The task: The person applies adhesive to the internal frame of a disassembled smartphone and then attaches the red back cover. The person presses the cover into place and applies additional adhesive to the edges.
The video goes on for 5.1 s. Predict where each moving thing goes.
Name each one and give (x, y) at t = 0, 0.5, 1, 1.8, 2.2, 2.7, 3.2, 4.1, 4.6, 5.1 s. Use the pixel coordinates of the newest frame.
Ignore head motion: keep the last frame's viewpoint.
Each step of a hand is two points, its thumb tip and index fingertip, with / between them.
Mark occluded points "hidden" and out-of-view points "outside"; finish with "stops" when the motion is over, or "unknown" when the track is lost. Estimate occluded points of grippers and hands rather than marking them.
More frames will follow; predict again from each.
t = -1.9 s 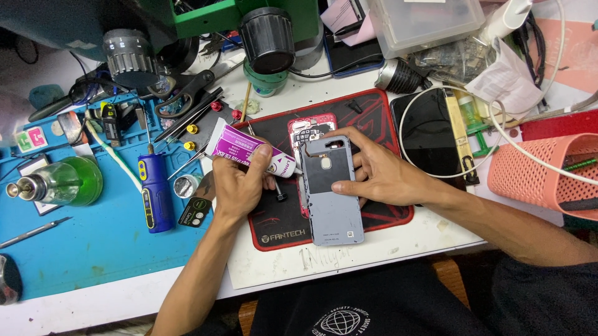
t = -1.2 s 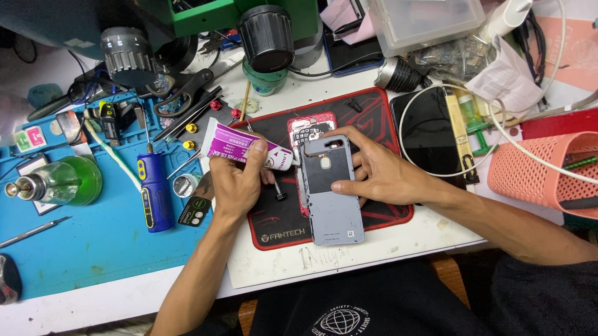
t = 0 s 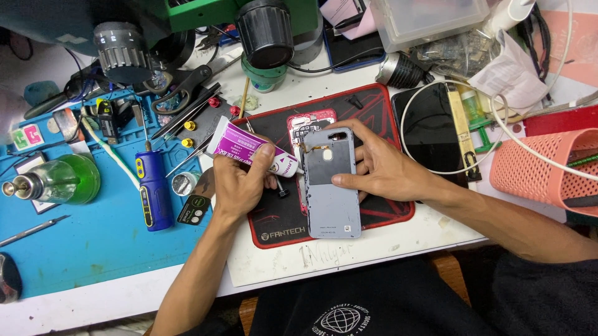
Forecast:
purple and white glue tube: (253, 151) (254, 150) (254, 151) (257, 154) (257, 154) (259, 156) (257, 155) (261, 159) (268, 167) (265, 164)
left hand: (268, 148)/(274, 151) (269, 146)/(276, 150) (268, 147)/(274, 154) (273, 152)/(279, 157) (273, 152)/(279, 159) (275, 154)/(281, 159) (273, 152)/(279, 158) (278, 157)/(283, 162) (283, 169)/(285, 172) (280, 166)/(282, 168)

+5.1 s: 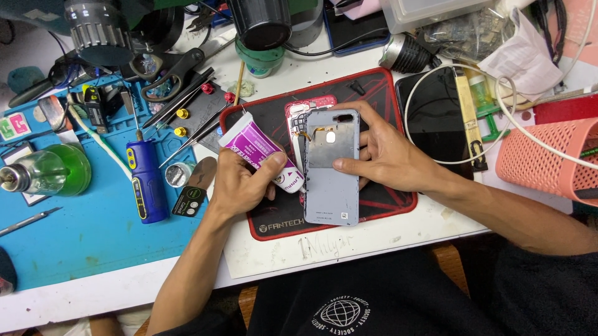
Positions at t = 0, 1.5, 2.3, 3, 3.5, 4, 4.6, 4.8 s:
purple and white glue tube: (263, 154) (271, 170) (277, 176) (279, 179) (281, 182) (286, 185) (291, 187) (292, 188)
left hand: (278, 156)/(281, 159) (290, 171)/(289, 177) (295, 180)/(292, 187) (296, 184)/(295, 191) (301, 183)/(298, 189) (302, 186)/(304, 185) (310, 191)/(312, 188) (311, 191)/(313, 189)

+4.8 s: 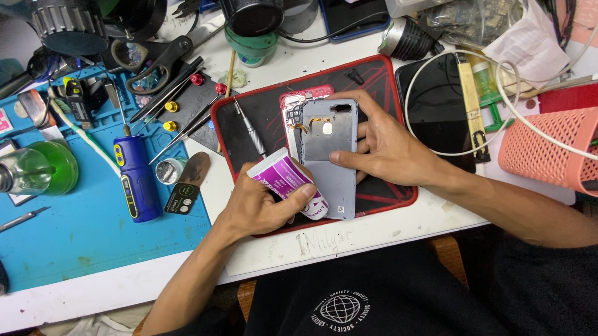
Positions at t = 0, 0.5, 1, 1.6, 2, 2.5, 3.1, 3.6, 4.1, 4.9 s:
purple and white glue tube: (289, 185) (292, 188) (298, 192) (303, 194) (303, 194) (306, 194) (303, 188) (305, 191) (252, 168) (268, 147)
phone back cover with grey inner side: (330, 159) (330, 159) (328, 159) (328, 158) (327, 158) (327, 158) (326, 157) (325, 159) (326, 169) (322, 179)
left hand: (308, 188)/(310, 185) (315, 189)/(318, 184) (321, 196)/(322, 192) (327, 196)/(327, 197) (330, 193)/(332, 192) (332, 191)/(335, 187) (325, 188)/(328, 182) (333, 186)/(335, 179) (248, 172)/(275, 148) (280, 148)/(271, 132)
right hand: (332, 162)/(325, 99) (333, 162)/(324, 99) (331, 161)/(325, 98) (329, 162)/(325, 99) (330, 162)/(325, 98) (331, 162)/(325, 98) (340, 138)/(327, 99) (349, 124)/(320, 101) (345, 158)/(311, 105) (331, 172)/(311, 136)

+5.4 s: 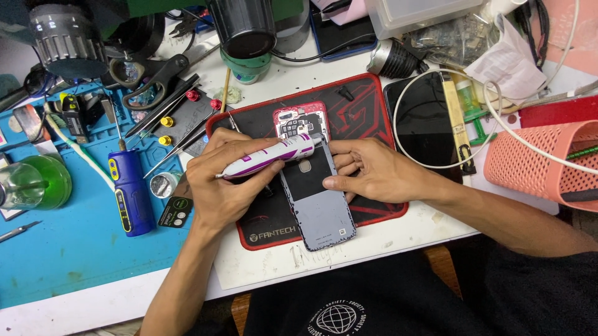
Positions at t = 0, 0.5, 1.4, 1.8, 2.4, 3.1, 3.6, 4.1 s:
purple and white glue tube: (268, 157) (271, 159) (273, 160) (272, 161) (275, 166) (279, 170) (283, 178) (285, 181)
left hand: (280, 161)/(273, 141) (282, 164)/(275, 146) (283, 162)/(275, 144) (284, 163)/(276, 145) (286, 170)/(283, 149) (290, 176)/(287, 155) (294, 184)/(294, 162) (296, 187)/(296, 163)
right hand: (326, 183)/(315, 169) (326, 184)/(312, 168) (329, 184)/(312, 159) (327, 185)/(308, 157) (331, 181)/(314, 153) (342, 142)/(309, 147) (349, 133)/(309, 148) (347, 132)/(308, 147)

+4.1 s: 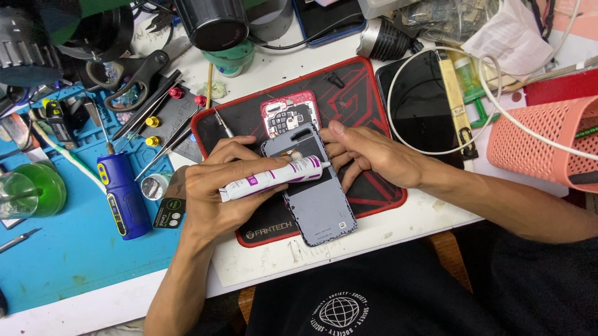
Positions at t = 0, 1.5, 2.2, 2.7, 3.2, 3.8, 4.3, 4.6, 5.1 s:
purple and white glue tube: (272, 178) (285, 200) (293, 212) (301, 221) (284, 201) (279, 194) (268, 176) (259, 167) (197, 143)
left hand: (284, 184)/(282, 160) (296, 202)/(301, 183) (301, 216)/(310, 198) (308, 228)/(320, 205) (291, 195)/(299, 182) (286, 185)/(294, 175) (276, 169)/(274, 154) (273, 165)/(264, 146) (206, 144)/(208, 130)
right hand: (334, 124)/(297, 141) (338, 121)/(299, 145) (338, 121)/(299, 142) (336, 122)/(299, 141) (336, 122)/(299, 139) (337, 122)/(299, 144) (336, 122)/(296, 146) (331, 133)/(295, 144) (315, 172)/(300, 147)

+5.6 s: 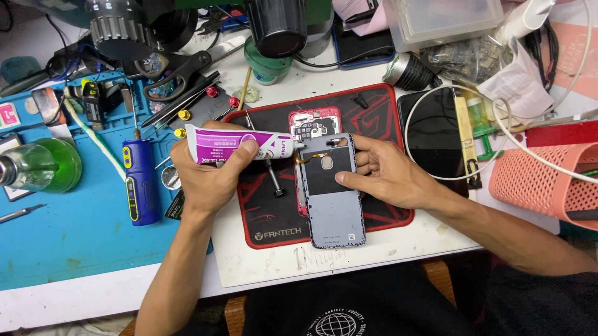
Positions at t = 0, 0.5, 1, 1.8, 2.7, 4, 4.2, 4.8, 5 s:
purple and white glue tube: (241, 146) (242, 145) (244, 144) (251, 149) (266, 153) (273, 155) (274, 155) (271, 155) (269, 154)
left hand: (257, 142)/(250, 138) (256, 141)/(252, 137) (259, 140)/(255, 137) (263, 142)/(261, 138) (277, 147)/(277, 143) (286, 150)/(287, 140) (287, 150)/(287, 139) (283, 150)/(283, 139) (282, 150)/(280, 141)
right hand: (339, 178)/(326, 152) (340, 180)/(327, 155) (339, 179)/(325, 151) (338, 182)/(323, 152) (335, 188)/(321, 158) stops

